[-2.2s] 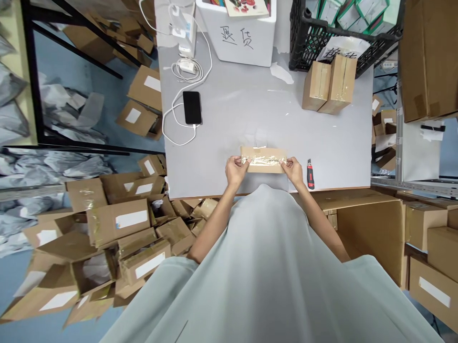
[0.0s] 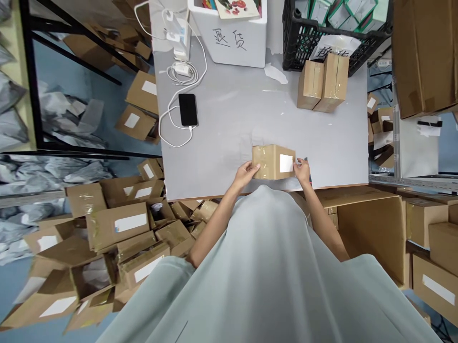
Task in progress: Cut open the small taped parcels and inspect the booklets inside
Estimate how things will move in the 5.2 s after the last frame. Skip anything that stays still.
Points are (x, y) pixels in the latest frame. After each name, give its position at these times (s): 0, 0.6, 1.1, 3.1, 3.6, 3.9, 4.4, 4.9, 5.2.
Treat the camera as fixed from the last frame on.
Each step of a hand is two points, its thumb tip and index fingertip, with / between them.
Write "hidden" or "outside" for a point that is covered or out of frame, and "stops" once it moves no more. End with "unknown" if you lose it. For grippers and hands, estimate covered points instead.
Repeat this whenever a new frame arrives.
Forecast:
small taped cardboard parcel with white label: (273, 162) (267, 159) (274, 155) (265, 166) (265, 166) (269, 165) (264, 162) stops
shorter taped cardboard parcel: (311, 85) (311, 85) (311, 85) (328, 88) stops
longer taped cardboard parcel: (333, 82) (333, 82) (333, 82) (353, 84) (352, 80) stops
left hand: (260, 164)/(258, 162) (258, 166)/(257, 160) (256, 163)/(256, 158) (322, 109)/(314, 101) (272, 123)/(265, 128) (254, 142)/(256, 153) (247, 165)/(243, 155) (248, 167)/(243, 157) (247, 168)/(237, 155)
right hand: (295, 158)/(293, 162) (277, 159)/(277, 151) (290, 153)/(294, 147) (348, 103)/(343, 104) (311, 143)/(302, 151) (294, 154)/(285, 160) (285, 161)/(284, 158) (283, 162)/(283, 161) (295, 162)/(295, 161)

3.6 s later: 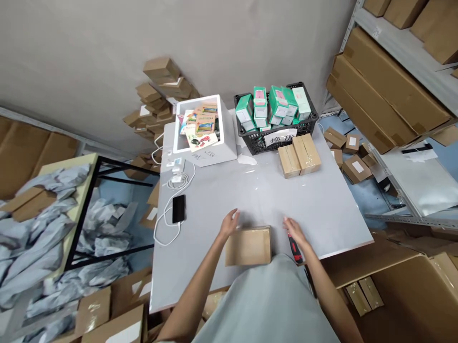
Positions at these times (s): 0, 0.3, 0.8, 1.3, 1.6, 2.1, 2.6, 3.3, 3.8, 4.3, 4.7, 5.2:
small taped cardboard parcel with white label: (248, 246) (254, 244) (245, 246) (249, 245) (249, 244) (246, 247) (247, 246) (241, 249) (237, 249) (238, 246) (244, 246) (252, 245)
red and black utility knife: (295, 250) (295, 250) (295, 250) (295, 250) (295, 250) (298, 237) (296, 238) (230, 260) (220, 261) (223, 262) (232, 260) (273, 244)
left hand: (244, 206)/(242, 209) (230, 229)/(238, 236) (225, 257)/(224, 243) (227, 258)/(226, 244) (227, 259)/(220, 243) (229, 265)/(223, 244) (232, 267)/(225, 242) (229, 269)/(227, 240) (230, 269)/(227, 241) (234, 267)/(228, 240) (234, 268)/(231, 240) (236, 265)/(232, 240)
right hand: (285, 215)/(282, 222) (272, 231)/(268, 235) (256, 249)/(262, 239) (261, 244)/(265, 238) (275, 239)/(279, 234) (297, 240)/(301, 233) (296, 241)/(299, 235) (232, 260)/(241, 254) (224, 262)/(233, 254) (223, 261)/(229, 255) (230, 259)/(234, 253) (267, 247)/(271, 243)

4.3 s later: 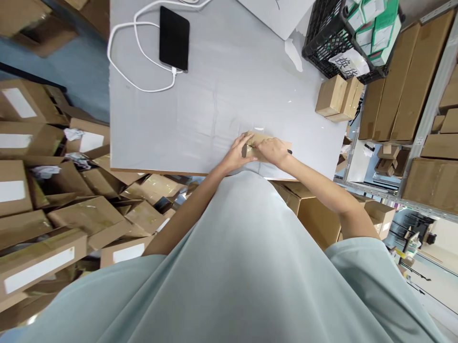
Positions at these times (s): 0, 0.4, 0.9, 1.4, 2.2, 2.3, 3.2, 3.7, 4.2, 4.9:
small taped cardboard parcel with white label: (259, 146) (265, 148) (272, 151) (270, 153) (279, 153) (281, 152) (287, 152) stops
red and black utility knife: (269, 149) (275, 151) (304, 156) (311, 160) (308, 151) (308, 149) (286, 163) (282, 164) (279, 162) (281, 172)
left hand: (258, 160)/(253, 134) (261, 160)/(255, 136) (262, 159)/(255, 136) (263, 159)/(252, 136) (262, 158)/(259, 145) (265, 155)/(264, 146) (271, 145)/(272, 143) stops
right hand: (260, 148)/(259, 147) (266, 151)/(263, 148) (293, 157)/(291, 156) (304, 157)/(304, 160) (298, 151)/(297, 154) (299, 151)/(299, 153) (282, 164)/(279, 160) (279, 165)/(276, 163) (278, 165)/(276, 166) (280, 177)/(277, 175)

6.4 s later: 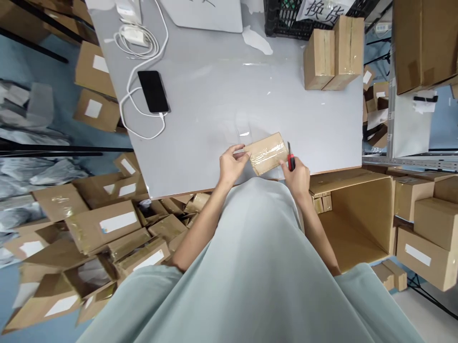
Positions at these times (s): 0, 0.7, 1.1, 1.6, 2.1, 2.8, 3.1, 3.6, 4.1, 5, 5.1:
red and black utility knife: (291, 161) (294, 157) (294, 157) (294, 159) (294, 161) (290, 156) (288, 154) (287, 153) (292, 167) (306, 160) (303, 158)
left hand: (248, 152)/(246, 145) (255, 162)/(246, 143) (258, 163)/(247, 142) (254, 157)/(248, 141) (277, 150)/(277, 138) (278, 147)/(281, 140) (278, 147)/(281, 140) (276, 149)/(282, 140) (279, 152)/(287, 143) (268, 152)/(272, 141) (263, 152)/(267, 142)
right hand: (282, 162)/(285, 163) (285, 151)/(288, 154) (284, 152)/(286, 154) (285, 152)/(287, 155) (291, 160)/(291, 153) (287, 156)/(288, 149) (287, 155)/(289, 149) (287, 157)/(288, 155) (291, 168)/(294, 169) (302, 159)/(303, 158) (302, 159)/(304, 156)

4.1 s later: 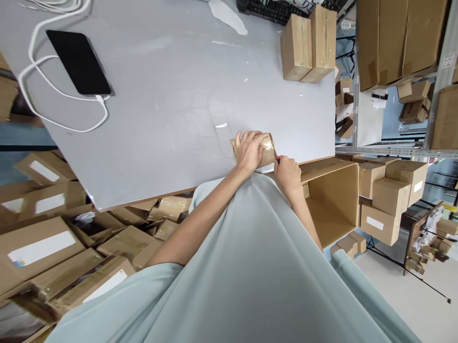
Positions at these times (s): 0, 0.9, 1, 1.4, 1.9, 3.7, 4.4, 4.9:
small taped cardboard parcel with white label: (256, 151) (248, 148) (244, 148) (238, 153) (232, 147) (237, 144) (234, 144) (228, 144)
red and black utility knife: (277, 159) (289, 152) (286, 150) (273, 151) (265, 143) hidden (289, 138) (266, 143)
left hand: (263, 145)/(271, 135) (252, 144)/(256, 133) (246, 145)/(250, 134) (222, 151)/(221, 144) (199, 148)/(198, 142) (221, 159)/(218, 143) (213, 158)/(208, 145) (202, 159)/(190, 145)
right hand: (277, 160)/(278, 162) (286, 151)/(285, 150) (285, 151)/(286, 148) (270, 150)/(268, 150) (259, 140)/(260, 147) unknown

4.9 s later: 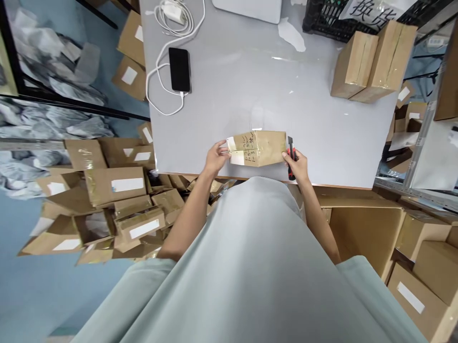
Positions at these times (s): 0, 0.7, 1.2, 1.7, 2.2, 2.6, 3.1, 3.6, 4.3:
small taped cardboard parcel with white label: (256, 149) (277, 147) (277, 148) (276, 148) (277, 151) (278, 147) (280, 151) stops
red and black utility knife: (291, 156) (307, 152) (268, 161) (264, 161) (267, 174) (267, 161) (263, 164) (304, 164) (304, 159)
left hand: (232, 156)/(228, 141) (258, 143)/(259, 136) (259, 142)/(261, 139) (258, 142)/(262, 141) (258, 142)/(264, 141) (258, 141)/(262, 139) (257, 142)/(262, 141) (261, 149)/(260, 137) (292, 136)/(296, 132)
right hand: (283, 151)/(285, 154) (301, 151)/(302, 150) (264, 163)/(266, 157) (262, 164)/(266, 162) (266, 178)/(270, 177) (264, 164)/(266, 158) (265, 168)/(267, 166) (297, 163)/(298, 163) (301, 158)/(300, 159)

